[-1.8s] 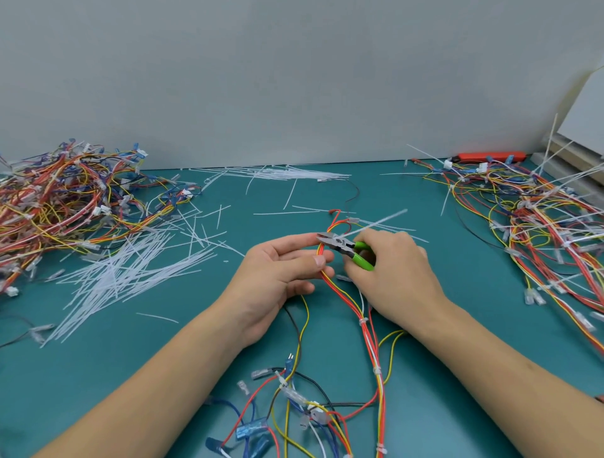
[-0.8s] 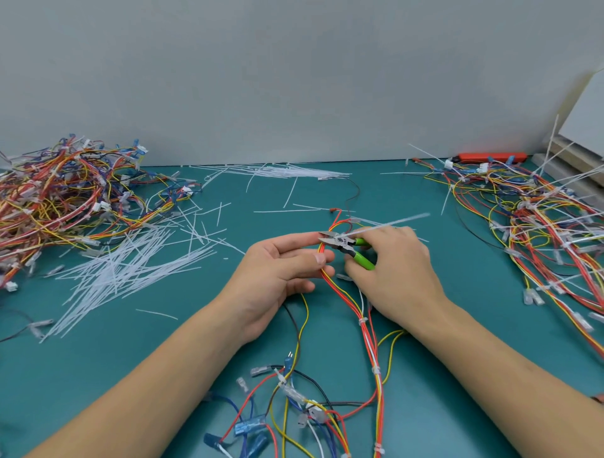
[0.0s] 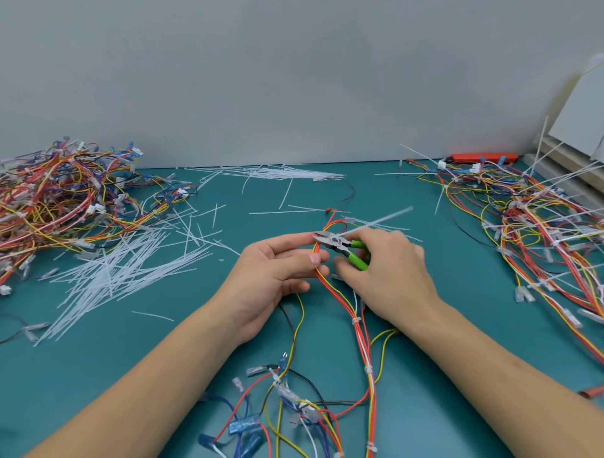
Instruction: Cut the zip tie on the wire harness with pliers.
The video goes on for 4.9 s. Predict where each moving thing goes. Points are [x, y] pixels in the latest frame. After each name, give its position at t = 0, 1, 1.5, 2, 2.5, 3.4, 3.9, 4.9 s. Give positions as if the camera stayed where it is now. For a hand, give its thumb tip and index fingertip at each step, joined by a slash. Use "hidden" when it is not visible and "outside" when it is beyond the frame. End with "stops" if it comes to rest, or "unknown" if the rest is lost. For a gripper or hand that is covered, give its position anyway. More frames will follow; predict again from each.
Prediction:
right hand: [338, 257]/[340, 248] [340, 259]/[345, 234] [348, 257]/[363, 264] [342, 258]/[344, 252] [339, 257]/[340, 247] [334, 256]/[335, 242] [342, 253]/[364, 265] [344, 258]/[352, 264]

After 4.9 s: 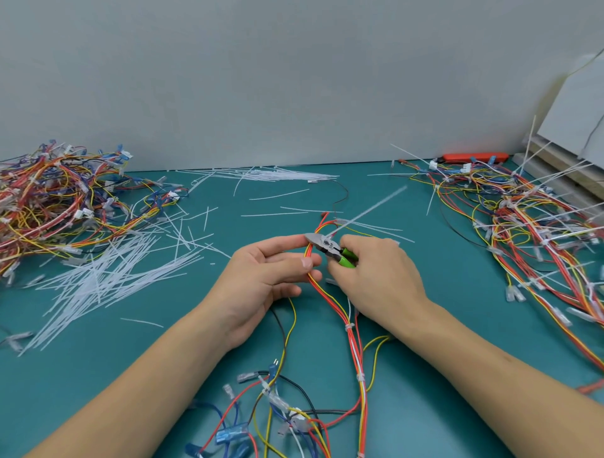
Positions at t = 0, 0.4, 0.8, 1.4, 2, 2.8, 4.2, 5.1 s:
left hand: [309, 261]/[310, 240] [309, 262]/[312, 242] [309, 262]/[310, 242] [305, 254]/[305, 233] [300, 250]/[302, 231] stops
right hand: [336, 260]/[344, 266] [321, 262]/[327, 247] [335, 271]/[349, 235] [324, 259]/[339, 239] [321, 257]/[338, 252] [331, 256]/[342, 257] [327, 254]/[337, 236] [332, 255]/[344, 256]

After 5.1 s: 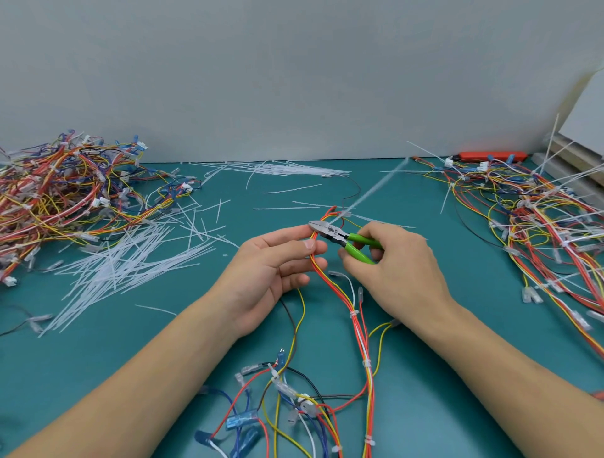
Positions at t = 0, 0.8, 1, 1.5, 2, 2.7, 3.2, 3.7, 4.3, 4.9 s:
right hand: [344, 250]/[356, 251] [348, 253]/[353, 248] [350, 252]/[358, 252] [348, 254]/[351, 247] [352, 253]/[355, 248] [347, 256]/[345, 247] [353, 250]/[348, 242] [350, 253]/[342, 246] [355, 253]/[344, 247] [353, 255]/[345, 251]

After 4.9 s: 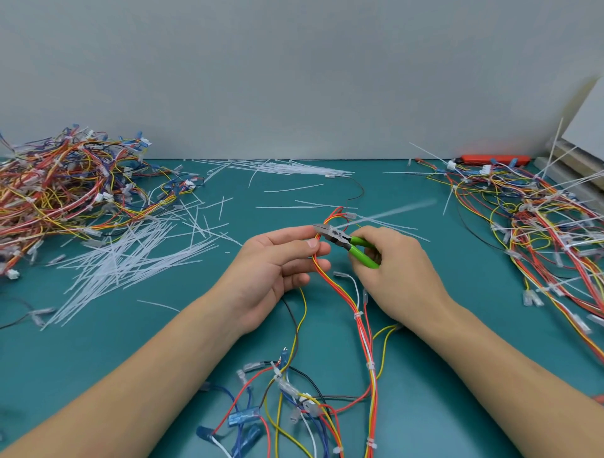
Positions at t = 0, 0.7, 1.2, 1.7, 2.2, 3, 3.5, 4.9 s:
left hand: [319, 244]/[321, 231] [322, 242]/[321, 227] [323, 239]/[321, 226] [327, 244]/[327, 230] [326, 245]/[324, 234] [327, 243]/[324, 236] [329, 259]/[334, 240] [316, 252]/[327, 235]
right hand: [356, 255]/[348, 251] [350, 250]/[355, 253] [347, 250]/[350, 234] [352, 249]/[357, 246] [346, 252]/[350, 241] [352, 253]/[358, 255] [353, 256]/[357, 256] [340, 255]/[351, 251]

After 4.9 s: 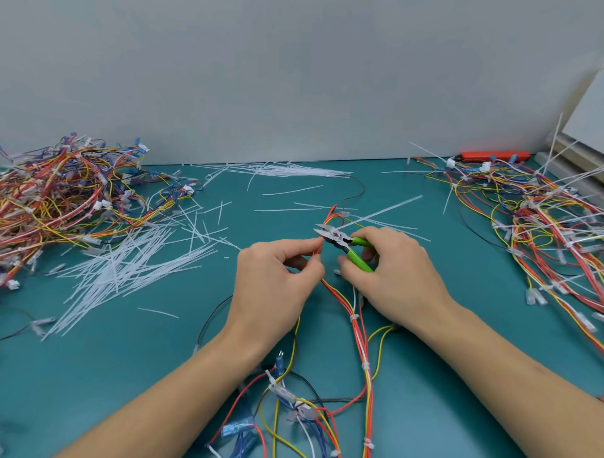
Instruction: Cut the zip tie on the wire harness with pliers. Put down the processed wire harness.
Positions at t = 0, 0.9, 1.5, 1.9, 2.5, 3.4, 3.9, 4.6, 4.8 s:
green-handled cutting pliers: [346, 244] [348, 244] [348, 245] [348, 245] [350, 244] [338, 260] [359, 242] [419, 254] [419, 254]
multicolored wire harness: [358, 332] [360, 333] [361, 334] [362, 334] [360, 333] [350, 327] [330, 305] [325, 298] [332, 302]
left hand: [315, 255]/[326, 238] [318, 254]/[329, 241] [320, 255]/[330, 240] [318, 255]/[329, 239] [317, 255]/[327, 239] [294, 231]/[288, 213] [263, 213]/[259, 191] [262, 213]/[263, 175] [283, 227]/[288, 191]
right hand: [340, 257]/[350, 253] [343, 259]/[349, 254] [349, 259]/[360, 264] [344, 259]/[349, 255] [351, 253]/[361, 254] [329, 283]/[346, 277] [359, 263]/[360, 258] [405, 254]/[429, 252] [404, 254]/[426, 252]

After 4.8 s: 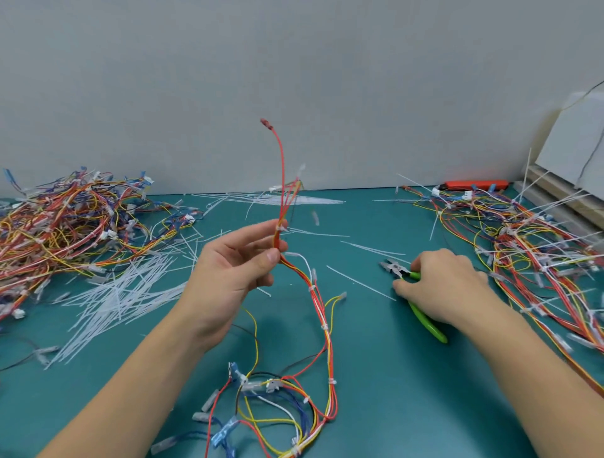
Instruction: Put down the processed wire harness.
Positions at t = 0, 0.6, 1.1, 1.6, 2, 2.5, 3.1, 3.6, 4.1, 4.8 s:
green-handled cutting pliers: [408, 280] [424, 324] stops
multicolored wire harness: [325, 327] [346, 331] [348, 306] [329, 253] [318, 264] [312, 253] [310, 244] [320, 253] [298, 242] [314, 251]
left hand: [280, 256]/[284, 224] [274, 254]/[259, 236] [241, 221]/[236, 217] [196, 212]/[190, 210] [175, 211]/[169, 211] [168, 217]/[165, 215] [184, 226]/[183, 265] [282, 264]/[288, 230] [267, 247]/[274, 243] [286, 249]/[302, 253]
right hand: [393, 279]/[415, 277] [319, 299]/[343, 238] [333, 279]/[349, 248] [338, 291]/[331, 281] [356, 305]/[349, 311] [362, 288]/[369, 295] [362, 262]/[359, 255] [362, 260]/[355, 242] [356, 268]/[353, 254] [390, 226]/[382, 212]

